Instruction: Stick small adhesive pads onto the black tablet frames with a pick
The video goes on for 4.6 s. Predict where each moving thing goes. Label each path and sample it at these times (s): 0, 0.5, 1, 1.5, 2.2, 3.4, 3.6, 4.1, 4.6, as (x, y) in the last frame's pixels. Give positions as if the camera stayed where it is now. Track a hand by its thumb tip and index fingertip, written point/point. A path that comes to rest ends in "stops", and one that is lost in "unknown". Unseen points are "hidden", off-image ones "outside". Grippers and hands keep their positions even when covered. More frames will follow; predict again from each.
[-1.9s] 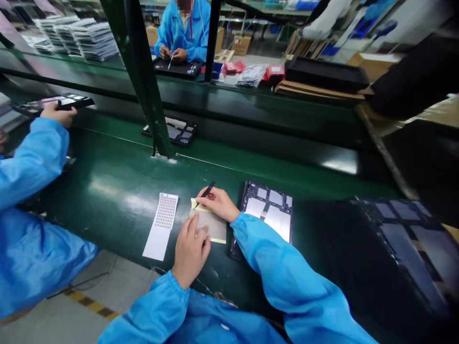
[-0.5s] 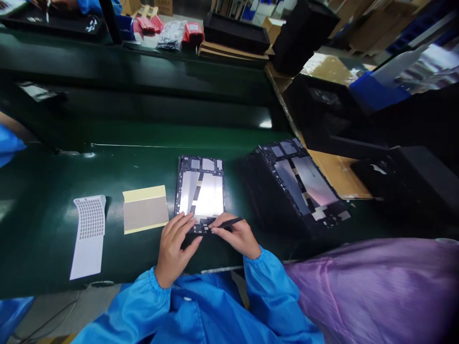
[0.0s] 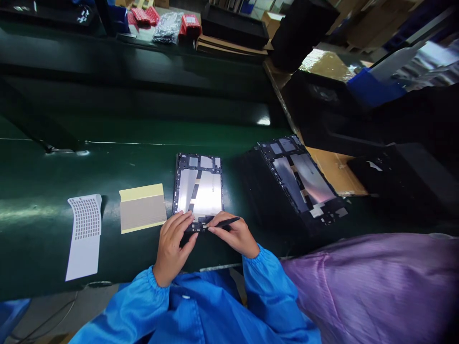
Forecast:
black pick tool: (225, 222) (225, 229) (230, 226) (181, 230) (155, 224) (233, 239) stops
white sheet of small adhesive pads: (85, 236) (85, 236) (85, 236) (100, 247) (130, 266) (114, 245) stops
black tablet frame: (199, 193) (198, 192) (192, 194) (168, 209) (168, 209) (201, 189) stops
left hand: (192, 233)/(194, 218) (193, 232)/(195, 217) (181, 240)/(183, 225) (80, 213)/(66, 188) (127, 252)/(122, 215) (194, 238)/(202, 235) stops
right hand: (209, 229)/(209, 229) (210, 232)/(210, 232) (213, 232)/(213, 232) (160, 236)/(161, 236) (131, 237)/(140, 230) (213, 230)/(218, 232) stops

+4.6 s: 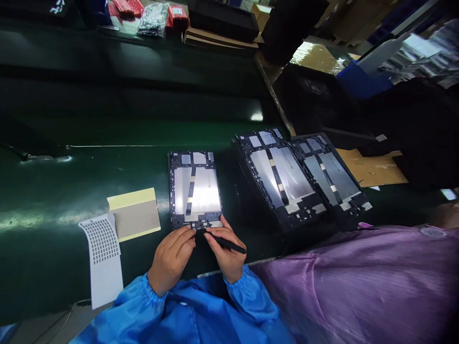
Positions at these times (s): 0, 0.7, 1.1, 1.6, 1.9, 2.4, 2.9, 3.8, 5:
black tablet frame: (195, 191) (197, 191) (199, 190) (201, 190) (201, 189) (203, 189) (206, 188) (183, 177) (105, 69)
left hand: (191, 244)/(196, 243) (195, 247)/(200, 244) (191, 228)/(192, 223) (193, 226)/(192, 220) (195, 228)/(198, 224) (194, 246)/(197, 245) (191, 245)/(199, 243) (155, 237)/(144, 219) (245, 218)/(231, 193)
right hand: (208, 234)/(211, 237) (207, 234)/(211, 236) (207, 234)/(210, 237) (207, 234)/(210, 236) (207, 234)/(209, 236) (207, 234)/(211, 237) (209, 233)/(211, 237) (198, 213)/(207, 197) unknown

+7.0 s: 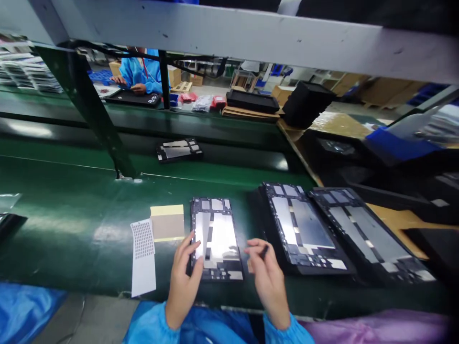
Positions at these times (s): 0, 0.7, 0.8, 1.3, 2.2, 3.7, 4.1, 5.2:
black pick tool: (263, 252) (234, 275) (232, 275) (238, 282) (231, 257) (224, 243) (230, 257) (225, 241)
white sheet of small adhesive pads: (143, 256) (143, 256) (143, 256) (143, 256) (143, 256) (142, 249) (146, 245) (135, 252)
black tablet frame: (215, 239) (211, 237) (211, 237) (213, 234) (213, 225) (206, 225) stops
left hand: (197, 253)/(198, 243) (191, 261)/(197, 272) (192, 262)/(198, 273) (192, 262)/(197, 260) (197, 270)/(203, 266) (153, 249)/(153, 240) (155, 256)/(156, 247) (179, 237)/(181, 224)
right hand: (249, 249)/(244, 250) (220, 274)/(220, 270) (218, 274)/(218, 271) (225, 277)/(224, 276) (218, 262)/(216, 259) (214, 248)/(213, 249) (217, 262)/(216, 263) (210, 241)/(209, 239)

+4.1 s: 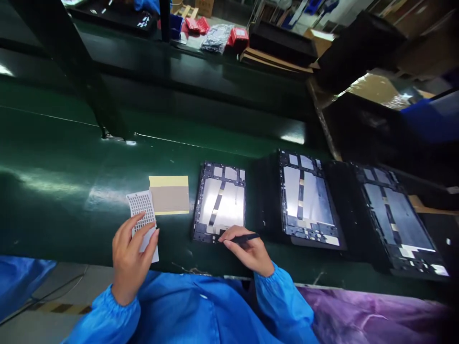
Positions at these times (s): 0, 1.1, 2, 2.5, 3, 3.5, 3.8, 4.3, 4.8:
black pick tool: (242, 238) (240, 223) (196, 176) (241, 213) (251, 234) stops
white sheet of small adhesive pads: (144, 223) (131, 228) stops
left hand: (155, 233)/(156, 224) (182, 214)/(184, 200) (177, 208)/(181, 195) (184, 209)/(187, 196) (216, 246)/(219, 243) stops
right hand: (226, 242)/(226, 243) (222, 222)/(220, 219) (183, 184)/(187, 183) (228, 219)/(230, 215) (240, 241)/(241, 238) stops

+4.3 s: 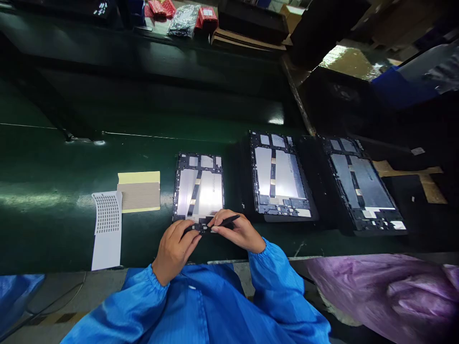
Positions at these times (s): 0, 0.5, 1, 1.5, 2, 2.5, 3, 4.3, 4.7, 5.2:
black pick tool: (225, 221) (224, 221) (221, 225) (232, 228) (217, 214) (168, 230) (168, 230) (234, 229) stops
white sheet of small adhesive pads: (107, 230) (107, 230) (107, 230) (107, 230) (107, 230) (134, 261) (142, 259) (111, 225) stops
black tablet frame: (199, 193) (199, 192) (198, 193) (198, 193) (181, 200) (181, 200) (181, 200) (195, 182) stops
left hand: (195, 236)/(199, 232) (195, 235)/(201, 231) (195, 235)/(201, 231) (193, 238)/(200, 234) (100, 211)/(90, 196) (136, 237)/(129, 209) (147, 242)/(144, 212) (191, 225)/(197, 217) stops
right hand: (214, 229)/(216, 227) (213, 230)/(214, 226) (211, 232)/(209, 230) (216, 233)/(218, 232) (204, 221)/(205, 217) (150, 238)/(148, 236) (151, 238)/(149, 236) (221, 222)/(225, 224) (219, 222)/(222, 223) (218, 222)/(221, 223)

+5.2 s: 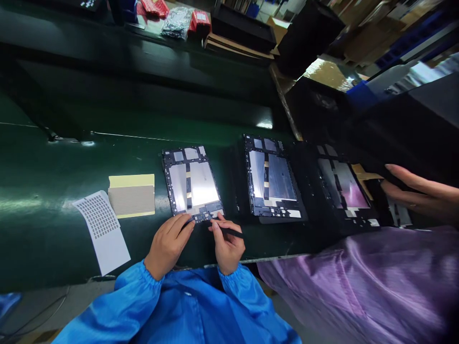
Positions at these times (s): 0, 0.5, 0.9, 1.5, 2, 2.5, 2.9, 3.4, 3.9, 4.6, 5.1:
black pick tool: (228, 230) (228, 230) (228, 230) (239, 239) (260, 226) (280, 214) (296, 204) (303, 220) (234, 237) (174, 202) (158, 177)
yellow sheet of grey adhesive strips: (132, 196) (132, 196) (132, 196) (132, 196) (132, 196) (132, 196) (132, 196) (132, 196) (132, 196) (118, 198) (121, 195)
black tablet frame: (191, 185) (192, 184) (192, 184) (192, 185) (185, 176) (144, 98) stops
black tablet frame: (271, 177) (271, 177) (271, 177) (271, 177) (271, 177) (271, 177) (268, 177) (276, 181) (193, 208) (179, 208) (179, 208)
left hand: (188, 230)/(195, 222) (188, 230)/(199, 222) (191, 229)/(200, 222) (186, 233)/(195, 225) (172, 233)/(169, 220) (167, 231)/(165, 219) (253, 197)/(239, 181) (257, 201)/(245, 183) (165, 242)/(160, 219) (115, 210)/(119, 193) (132, 196)/(139, 186)
right hand: (214, 225)/(217, 226) (214, 225)/(218, 226) (214, 225)/(217, 226) (225, 230)/(224, 230) (198, 205)/(205, 191) unknown

